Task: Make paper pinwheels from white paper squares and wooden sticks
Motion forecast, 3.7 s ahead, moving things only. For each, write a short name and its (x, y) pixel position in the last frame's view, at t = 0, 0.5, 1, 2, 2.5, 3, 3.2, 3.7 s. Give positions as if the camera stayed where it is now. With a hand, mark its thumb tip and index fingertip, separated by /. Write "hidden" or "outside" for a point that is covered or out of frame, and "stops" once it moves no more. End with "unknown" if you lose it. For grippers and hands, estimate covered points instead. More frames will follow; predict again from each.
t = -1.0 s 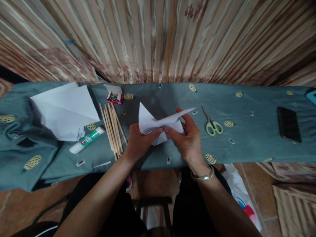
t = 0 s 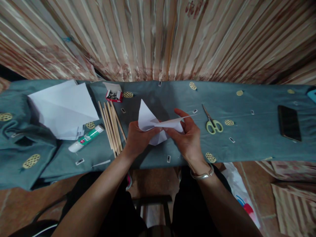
white paper pinwheel: (159, 126) (159, 126) (159, 127) (160, 126) (161, 126) (171, 127) (173, 129) (178, 132)
left hand: (162, 128)/(160, 125) (162, 129)/(160, 124) (163, 129)/(160, 124) (163, 128)/(160, 123) (164, 130)/(160, 126) (131, 113)/(133, 110) (118, 117)/(113, 104) (141, 131)/(143, 126)
right hand: (164, 127)/(174, 111) (164, 128)/(172, 113) (165, 127)/(172, 115) (164, 126)/(171, 116) (164, 127)/(170, 118) (173, 128)/(179, 119) (176, 129)/(181, 121) (180, 132)/(186, 123)

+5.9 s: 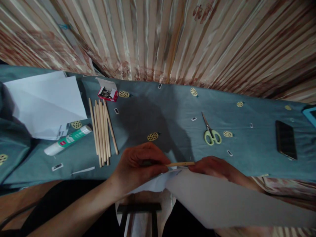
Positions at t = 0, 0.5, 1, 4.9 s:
white paper pinwheel: hidden (190, 188) (189, 189) (182, 184)
wooden stick: (156, 165) (156, 166) (154, 167) (142, 168)
left hand: (170, 169)/(171, 166) (169, 170)/(173, 167) (166, 168)/(170, 168) (158, 183)/(171, 174)

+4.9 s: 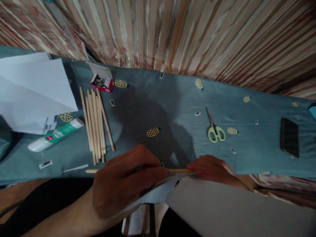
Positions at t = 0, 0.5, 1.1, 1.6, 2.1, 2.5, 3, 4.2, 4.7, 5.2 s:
white paper pinwheel: (190, 194) (189, 193) (179, 172) (169, 140) (178, 132) (183, 128) (183, 108) (168, 77) (169, 74) (182, 84)
wooden stick: (141, 171) (141, 171) (138, 164) (138, 145) (149, 140) (150, 137) (154, 129) (159, 118) (161, 117) (167, 123)
left hand: (161, 193)/(174, 179) (161, 197)/(178, 179) (160, 168)/(165, 164) (153, 144)/(157, 141) (149, 141)/(152, 141) (151, 139)/(153, 142) (153, 136)/(155, 133) (164, 129)/(161, 121) (164, 134)/(162, 127) (167, 139)/(165, 134)

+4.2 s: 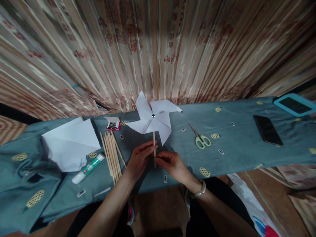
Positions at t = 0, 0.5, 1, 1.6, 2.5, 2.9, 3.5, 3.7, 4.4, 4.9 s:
white paper pinwheel: (154, 116) (154, 114) (162, 118) (165, 119) stops
wooden stick: (154, 140) (156, 139) (160, 142) (162, 144) stops
left hand: (157, 147)/(156, 142) (160, 150)/(158, 146) (163, 153)/(161, 150) (162, 155)/(163, 151) (162, 158)/(162, 154) stops
right hand: (154, 160)/(152, 163) (159, 155)/(158, 158) (174, 138)/(174, 142) (163, 145)/(165, 151) (185, 131)/(186, 128) (177, 138)/(178, 140) (167, 148)/(167, 152) (181, 138)/(181, 143) (186, 135)/(185, 132) (177, 142)/(177, 144)

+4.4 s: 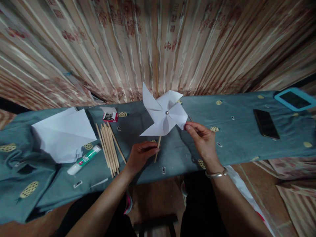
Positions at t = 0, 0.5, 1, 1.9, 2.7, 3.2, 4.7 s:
right hand: (186, 127)/(185, 124) (177, 133)/(176, 136) (169, 138)/(168, 142) (184, 125)/(182, 120) (176, 133)/(172, 132) (176, 135)/(172, 135) (171, 138)/(168, 138)

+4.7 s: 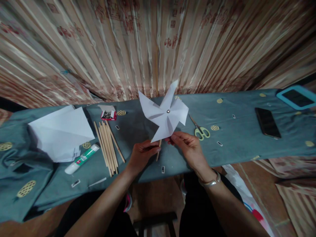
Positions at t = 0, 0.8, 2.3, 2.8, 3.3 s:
white paper pinwheel: (168, 111) (173, 104) hidden (188, 114) (188, 114)
wooden stick: (161, 138) (173, 133) hidden (221, 124) (221, 124)
left hand: (162, 148)/(162, 145) (163, 147)/(163, 142) (154, 154)/(156, 150) (155, 162)/(158, 160) (164, 183)/(164, 187)

